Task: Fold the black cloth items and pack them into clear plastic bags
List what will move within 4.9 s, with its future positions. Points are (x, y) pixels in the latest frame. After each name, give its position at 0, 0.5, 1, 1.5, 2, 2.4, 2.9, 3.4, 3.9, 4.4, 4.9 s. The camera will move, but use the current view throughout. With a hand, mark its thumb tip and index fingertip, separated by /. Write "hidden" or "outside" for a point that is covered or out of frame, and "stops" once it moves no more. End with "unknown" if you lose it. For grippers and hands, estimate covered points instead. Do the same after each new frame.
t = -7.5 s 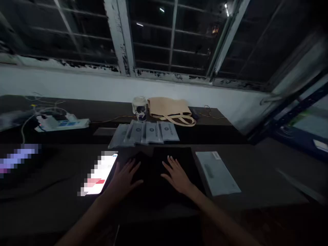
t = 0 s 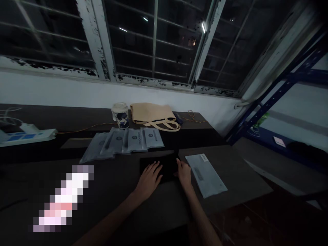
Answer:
black cloth: (161, 167) (163, 167) (161, 167) (152, 171) (152, 173) (156, 155) (144, 189) (137, 180) (153, 197) (155, 194) (157, 190)
clear plastic bag: (206, 175) (206, 175) (206, 175) (206, 175) (206, 175) (206, 175) (206, 175) (176, 170) (154, 169) (158, 170) (160, 169)
left hand: (162, 175)/(163, 166) (166, 176)/(168, 166) (165, 175)/(166, 166) (147, 159)/(150, 154) (152, 172)/(155, 162) (145, 171)/(147, 160) (132, 202)/(150, 182) (131, 188)/(137, 171) (149, 203)/(162, 196) (144, 194)/(160, 183) (153, 183)/(160, 178)
right hand: (177, 159)/(175, 166) (179, 165)/(179, 164) (180, 168)/(181, 167) (152, 191)/(142, 182) (157, 176)/(163, 171) (160, 164)/(159, 158) (180, 180)/(181, 176) (178, 179)/(171, 176) (155, 173)/(151, 173) (174, 189)/(163, 177) (154, 175)/(148, 172)

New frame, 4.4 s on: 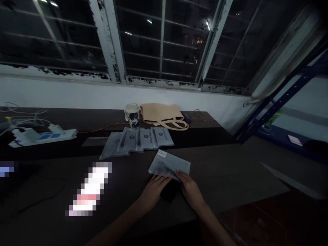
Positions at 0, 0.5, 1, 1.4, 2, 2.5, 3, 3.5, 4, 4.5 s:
black cloth: (168, 188) (169, 185) (172, 179) hidden hidden hidden hidden hidden hidden hidden
clear plastic bag: (170, 165) (173, 164) (173, 163) (169, 180) (169, 186) (167, 182) (164, 180) (165, 181) (165, 182) (182, 170)
left hand: (158, 188)/(172, 178) (166, 178)/(172, 174) (172, 178)/(176, 172) (155, 192)/(160, 188) (147, 173)/(147, 176) (153, 171)/(152, 176) (161, 205)/(160, 215) (151, 205)/(154, 207) (153, 190)/(153, 192) (170, 182)/(173, 190)
right hand: (185, 184)/(174, 173) (167, 170)/(161, 167) (173, 165)/(168, 160) (156, 176)/(155, 174) (148, 170)/(150, 170) (148, 160)/(149, 163) (149, 157)/(149, 160) (150, 184)/(151, 168) (152, 183)/(152, 168) (195, 178)/(188, 167)

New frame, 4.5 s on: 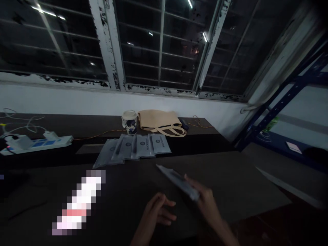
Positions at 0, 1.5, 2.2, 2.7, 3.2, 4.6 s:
clear plastic bag: (178, 182) (176, 146) stops
clear plastic bag: (106, 154) (100, 146) (172, 197) (169, 195) (162, 187) (163, 202)
left hand: (165, 195)/(168, 204) (93, 138)/(91, 140) (158, 199)/(158, 203) (155, 207)/(154, 211) (154, 211)/(154, 207) (143, 181)/(141, 194)
right hand: (192, 190)/(185, 178) (180, 188)/(179, 188) (226, 214)/(235, 222) (256, 230)/(258, 227) (153, 233)/(152, 211) (159, 238)/(153, 235)

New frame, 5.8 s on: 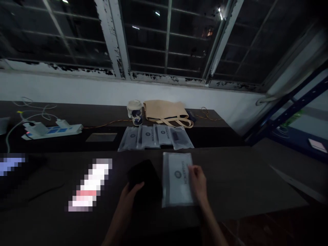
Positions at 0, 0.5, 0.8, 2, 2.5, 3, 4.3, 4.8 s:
clear plastic bag: (178, 179) (210, 178) (212, 179) (225, 178) stops
black cloth: hidden (168, 174) (173, 174) (161, 183) (164, 168) (166, 190) (161, 181) (161, 188)
right hand: (191, 166)/(191, 169) (195, 173)/(202, 160) (194, 176)/(200, 162) (200, 177)/(200, 169) (198, 156)/(198, 156) (212, 202)/(202, 197) (174, 192)/(175, 173) (196, 236)/(192, 211)

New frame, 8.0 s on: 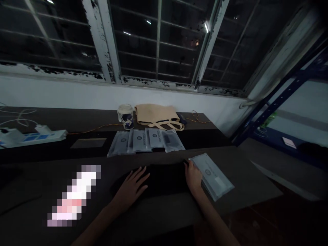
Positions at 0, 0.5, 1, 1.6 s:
black cloth: (156, 180) (154, 180) (154, 185) (153, 186)
left hand: (147, 186)/(151, 174) (125, 184)/(126, 177) (121, 186)/(118, 188) (115, 189)/(112, 186)
right hand: (186, 163)/(187, 164) (174, 170)/(174, 164) (167, 180)/(169, 168) (149, 188)/(155, 173)

